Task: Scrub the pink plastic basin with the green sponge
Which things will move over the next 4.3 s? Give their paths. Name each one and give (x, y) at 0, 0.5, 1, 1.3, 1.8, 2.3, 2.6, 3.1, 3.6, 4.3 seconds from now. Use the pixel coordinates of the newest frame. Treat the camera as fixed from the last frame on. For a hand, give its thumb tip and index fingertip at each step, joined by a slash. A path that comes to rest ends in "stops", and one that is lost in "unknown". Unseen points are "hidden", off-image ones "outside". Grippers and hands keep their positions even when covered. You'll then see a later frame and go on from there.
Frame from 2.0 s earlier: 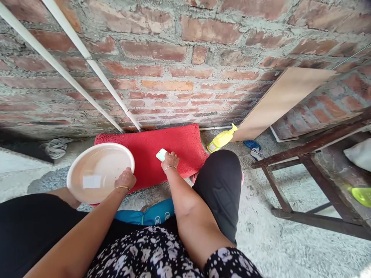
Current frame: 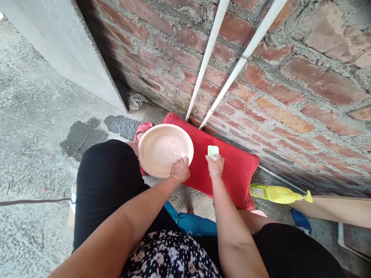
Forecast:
pale green scrubbing sponge: (213, 153) (229, 162) (203, 145) (222, 154) (213, 146) (218, 146) (222, 146) (225, 146) (226, 157) (228, 176)
right hand: (207, 157)/(213, 156) (221, 165)/(227, 164) (199, 151)/(204, 148) (216, 158)/(222, 156) (207, 150)/(213, 149) unknown

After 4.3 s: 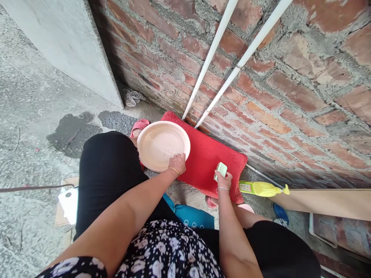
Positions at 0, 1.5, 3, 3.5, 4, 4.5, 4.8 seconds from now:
pale green scrubbing sponge: (221, 171) (223, 187) (213, 181) (223, 182) (224, 178) (224, 174) (225, 171)
right hand: (215, 171)/(225, 173) (218, 189)/(224, 188) (209, 187)/(217, 184) (217, 185)/(225, 186) unknown

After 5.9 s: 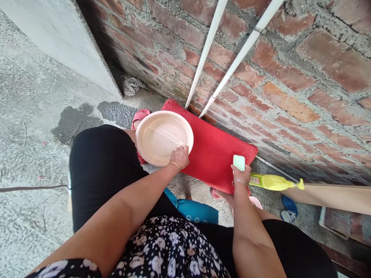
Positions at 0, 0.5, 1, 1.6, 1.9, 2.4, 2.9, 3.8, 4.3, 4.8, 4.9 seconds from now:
pale green scrubbing sponge: (239, 163) (198, 157) (215, 168) (206, 170) (193, 167) (214, 176) (196, 156) (213, 158) (205, 148) (206, 153) (200, 152)
right hand: (231, 165)/(243, 166) (194, 162)/(204, 156) (208, 170)/(219, 167) (200, 175)/(210, 169) (188, 175)/(198, 165) (209, 183)/(216, 175) (191, 163)/(201, 156) (206, 160)/(218, 156) (200, 154)/(210, 147) (201, 159)/(212, 153) (197, 158)/(207, 151)

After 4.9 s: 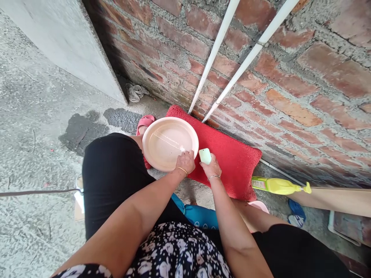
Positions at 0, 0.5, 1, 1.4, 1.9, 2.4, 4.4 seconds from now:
pale green scrubbing sponge: (205, 156) (226, 168) (232, 175) (210, 168) (219, 174) (229, 180) (242, 187)
right hand: (202, 162)/(212, 155) (219, 171)/(230, 169) (224, 176)/(235, 175) (207, 175)/(217, 167) (213, 178)/(222, 174) (224, 184)/(231, 181) (235, 186)/(240, 190)

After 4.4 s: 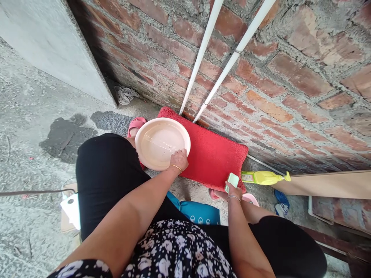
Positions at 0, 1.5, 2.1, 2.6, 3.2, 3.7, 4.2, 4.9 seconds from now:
pale green scrubbing sponge: (232, 181) (214, 169) (221, 172) (195, 147) (216, 156) (210, 146) (230, 157) (214, 142)
right hand: (226, 181)/(231, 185) (209, 171)/(216, 171) (215, 172)/(222, 174) (192, 153)/(200, 149) (211, 159)/(218, 160) (207, 150)/(214, 148) (221, 155)/(227, 157) unknown

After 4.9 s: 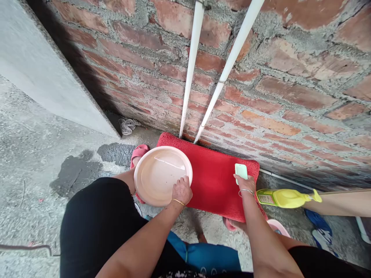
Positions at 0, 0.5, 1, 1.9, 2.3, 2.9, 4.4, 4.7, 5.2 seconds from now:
pale green scrubbing sponge: (219, 163) (207, 155) (248, 170) (245, 173) (211, 161) (241, 175) (231, 187) (196, 183) (209, 190)
left hand: (187, 187)/(187, 181) (187, 187)/(186, 180) (187, 187)/(186, 180) (187, 188)/(187, 181) (187, 188)/(187, 181) (187, 187)/(187, 180) (186, 190)/(186, 181) (182, 199)/(181, 190) (176, 210)/(178, 198)

